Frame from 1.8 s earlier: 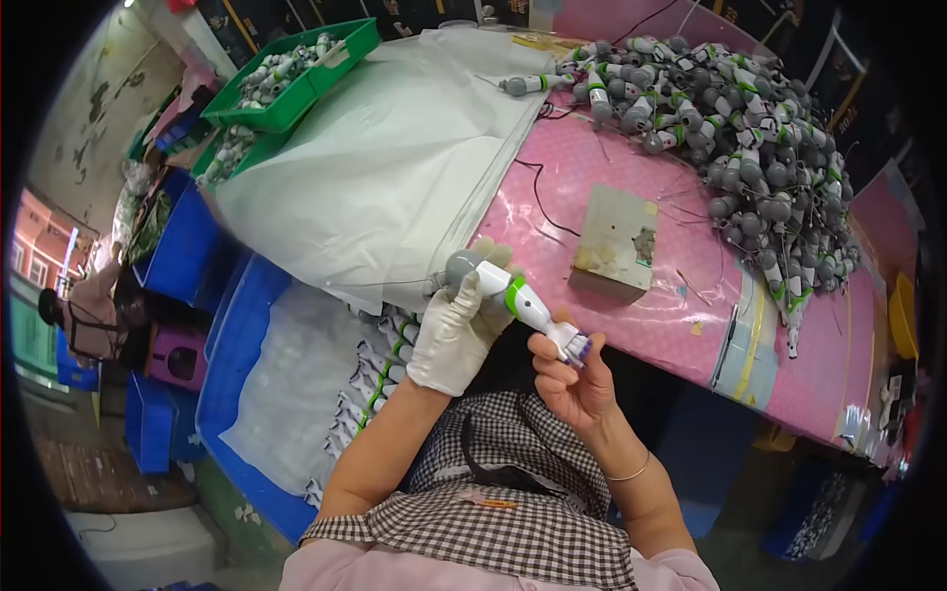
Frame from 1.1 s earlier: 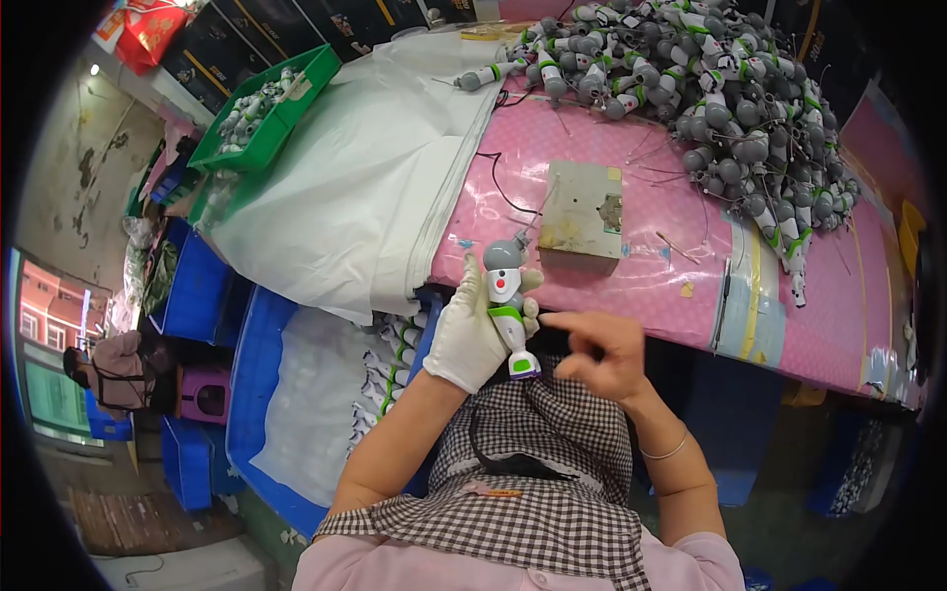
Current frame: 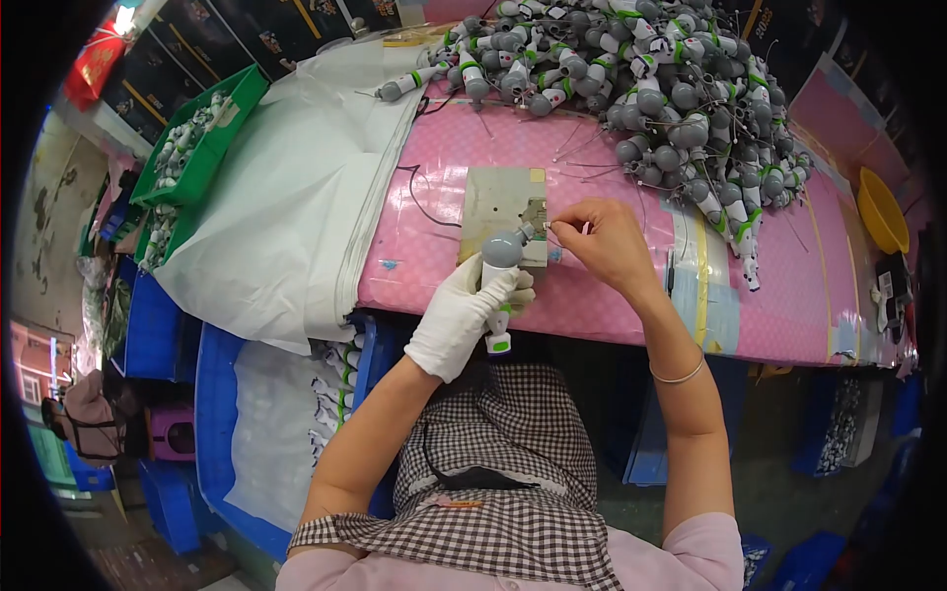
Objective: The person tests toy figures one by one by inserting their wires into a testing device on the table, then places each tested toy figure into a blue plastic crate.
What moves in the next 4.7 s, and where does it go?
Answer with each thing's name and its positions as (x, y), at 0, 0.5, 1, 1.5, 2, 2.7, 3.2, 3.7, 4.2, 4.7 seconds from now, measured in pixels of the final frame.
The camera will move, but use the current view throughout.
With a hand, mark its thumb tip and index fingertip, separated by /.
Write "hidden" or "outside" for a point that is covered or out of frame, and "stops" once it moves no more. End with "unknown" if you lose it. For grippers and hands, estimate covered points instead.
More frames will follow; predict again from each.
white, grey and green toy figure: (500, 288) (500, 289) (494, 293) (492, 287) (493, 287) (429, 321) (265, 423) (333, 525) hidden hidden
white, grey and green toy figure: (747, 247) (747, 247) (747, 247) (747, 247) (747, 247) (747, 247) (759, 239) (777, 226) (385, 344) (353, 339)
left hand: (512, 268)/(519, 266) (511, 266)/(518, 262) (498, 257)/(513, 259) (499, 255)/(514, 262) (501, 257)/(513, 260) (408, 296)/(424, 272) (275, 419)/(258, 414) (343, 536)/(344, 524) (304, 466)/(307, 460) (314, 336)/(341, 306)
right hand: (560, 222)/(560, 217) (555, 226)/(563, 233) (565, 217)/(573, 227) (551, 224)/(564, 234) (554, 225)/(560, 238) (579, 300)/(570, 303) (735, 242)/(749, 227) (772, 228)/(779, 205) (390, 376)/(395, 328) (438, 386)/(408, 344)

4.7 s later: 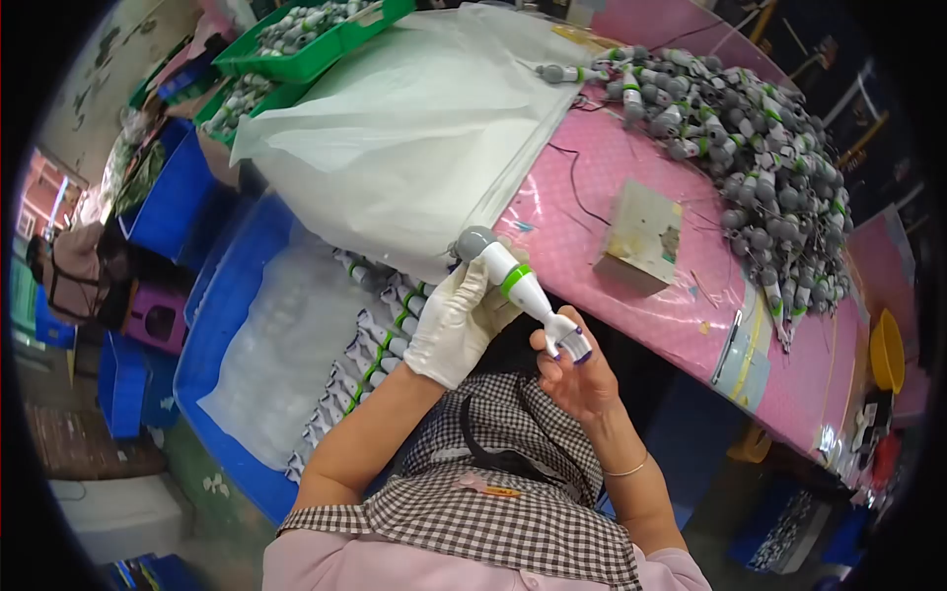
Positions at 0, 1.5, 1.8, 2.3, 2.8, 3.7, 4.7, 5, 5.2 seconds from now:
white, grey and green toy figure: (515, 281) (640, 288) (650, 286) (647, 285) (340, 283) (356, 283) stops
left hand: (475, 262)/(500, 244) (664, 275)/(652, 274) (670, 259)/(666, 267) (668, 261)/(667, 268) (361, 296)/(347, 272) (354, 308)/(365, 282) (615, 182)/(624, 181) (597, 197)/(619, 192) (593, 215)/(622, 216)
right hand: (588, 353)/(556, 306) (685, 253)/(676, 265) (684, 248)/(677, 266) (682, 249)/(677, 267) (693, 287)/(690, 271) (804, 261)/(809, 252) (668, 295)/(647, 265) (646, 334)/(646, 269) (616, 331)/(611, 315)

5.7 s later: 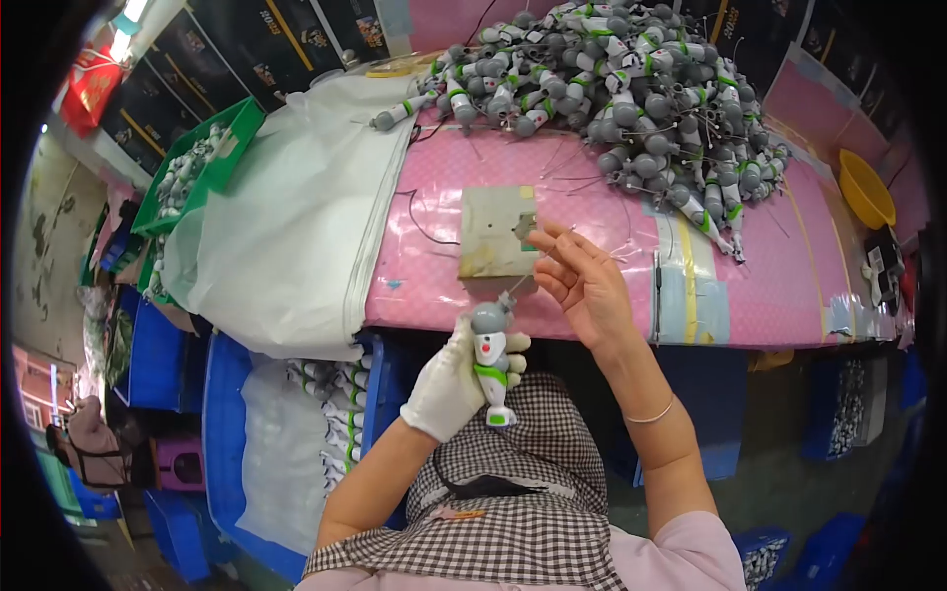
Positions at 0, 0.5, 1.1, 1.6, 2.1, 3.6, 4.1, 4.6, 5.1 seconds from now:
white, grey and green toy figure: (493, 362) (506, 328) (496, 295) (448, 328) (270, 436) (302, 398) stops
white, grey and green toy figure: hidden hidden hidden hidden hidden (404, 314) (435, 339) (487, 364) (502, 327)
left hand: (455, 315)/(508, 319) (528, 312)/(527, 313) (506, 268)/(518, 271) (448, 300)/(467, 291) (284, 438)/(277, 427) (351, 293)/(380, 264) (395, 299)/(447, 290) (452, 318)/(508, 327) (524, 313)/(523, 315)
right hand: (567, 239)/(548, 226) (550, 239)/(550, 238) (548, 237)/(554, 239) (594, 189)/(584, 196) (692, 152)/(698, 129) (472, 383)/(454, 334) (462, 414)/(455, 382) (555, 240)/(539, 239) (551, 237)/(548, 239)

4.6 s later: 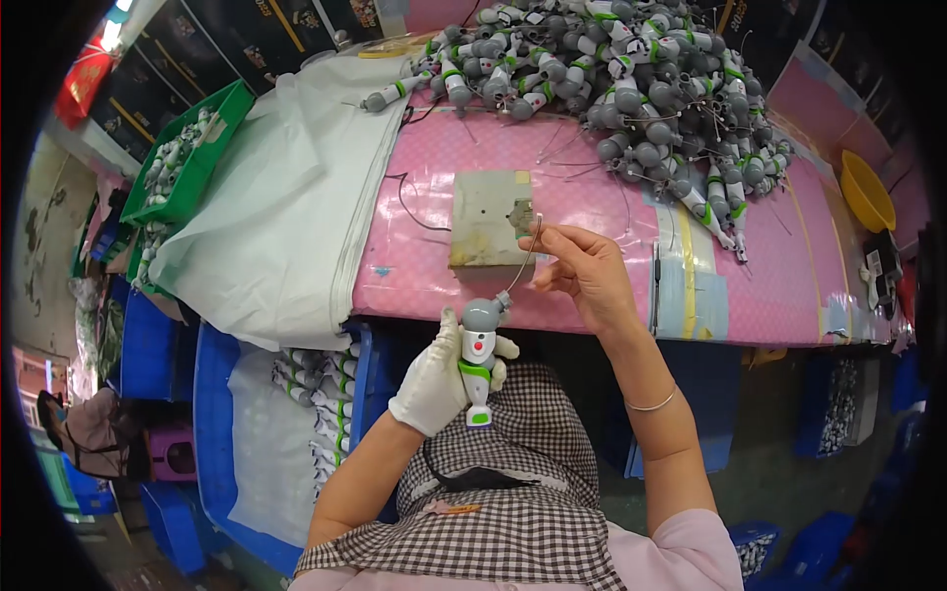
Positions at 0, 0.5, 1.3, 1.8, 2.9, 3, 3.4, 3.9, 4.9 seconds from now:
white, grey and green toy figure: (478, 359) (494, 321) (481, 286) (285, 384) (288, 409) stops
white, grey and green toy figure: hidden hidden hidden hidden (578, 113) (504, 155) (350, 272) (374, 293) (413, 280)
left hand: (442, 310)/(501, 320) (518, 305)/(517, 307) (487, 252)/(502, 259) (305, 392)/(290, 371) (262, 389)/(256, 376) (273, 355)/(255, 340) (363, 263)/(359, 227) (326, 274)/(363, 217) (398, 272)/(388, 254)
right hand: (553, 230)/(535, 227) (548, 225)/(544, 227) (545, 216)/(543, 230) (639, 114)/(651, 95) (650, 79)/(636, 69) (559, 103)/(555, 92) (495, 216)/(480, 181) (468, 324)/(426, 300) (609, 241)/(619, 231)

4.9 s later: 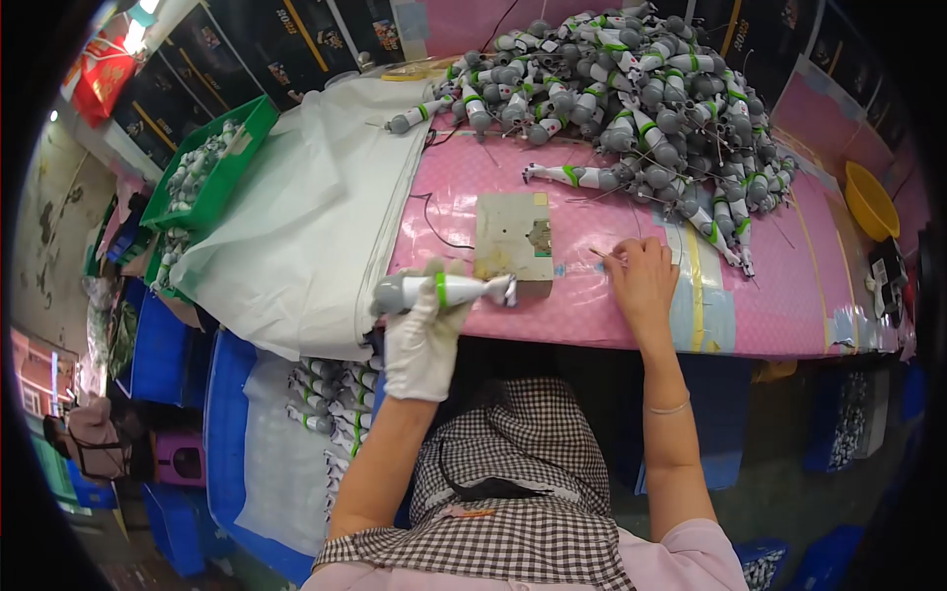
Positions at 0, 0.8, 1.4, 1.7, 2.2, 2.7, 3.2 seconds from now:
white, grey and green toy figure: (441, 291) (473, 274) (421, 269) (483, 325) (510, 352) (503, 297) (464, 329)
small thin stick tool: (605, 257) (498, 274) (582, 239) hidden hidden hidden hidden
left hand: (427, 283)/(417, 267) (466, 263)/(467, 264) (361, 241)/(417, 214) (437, 278)/(498, 273) (534, 344)/(529, 342) (504, 265)/(520, 271) (469, 295)/(486, 297)
right hand: (621, 259)/(630, 249) (500, 291)/(499, 276) (592, 230)/(593, 222) (569, 231)/(554, 227) (569, 241)/(558, 247) (556, 236)/(558, 254) (567, 198)/(561, 208)

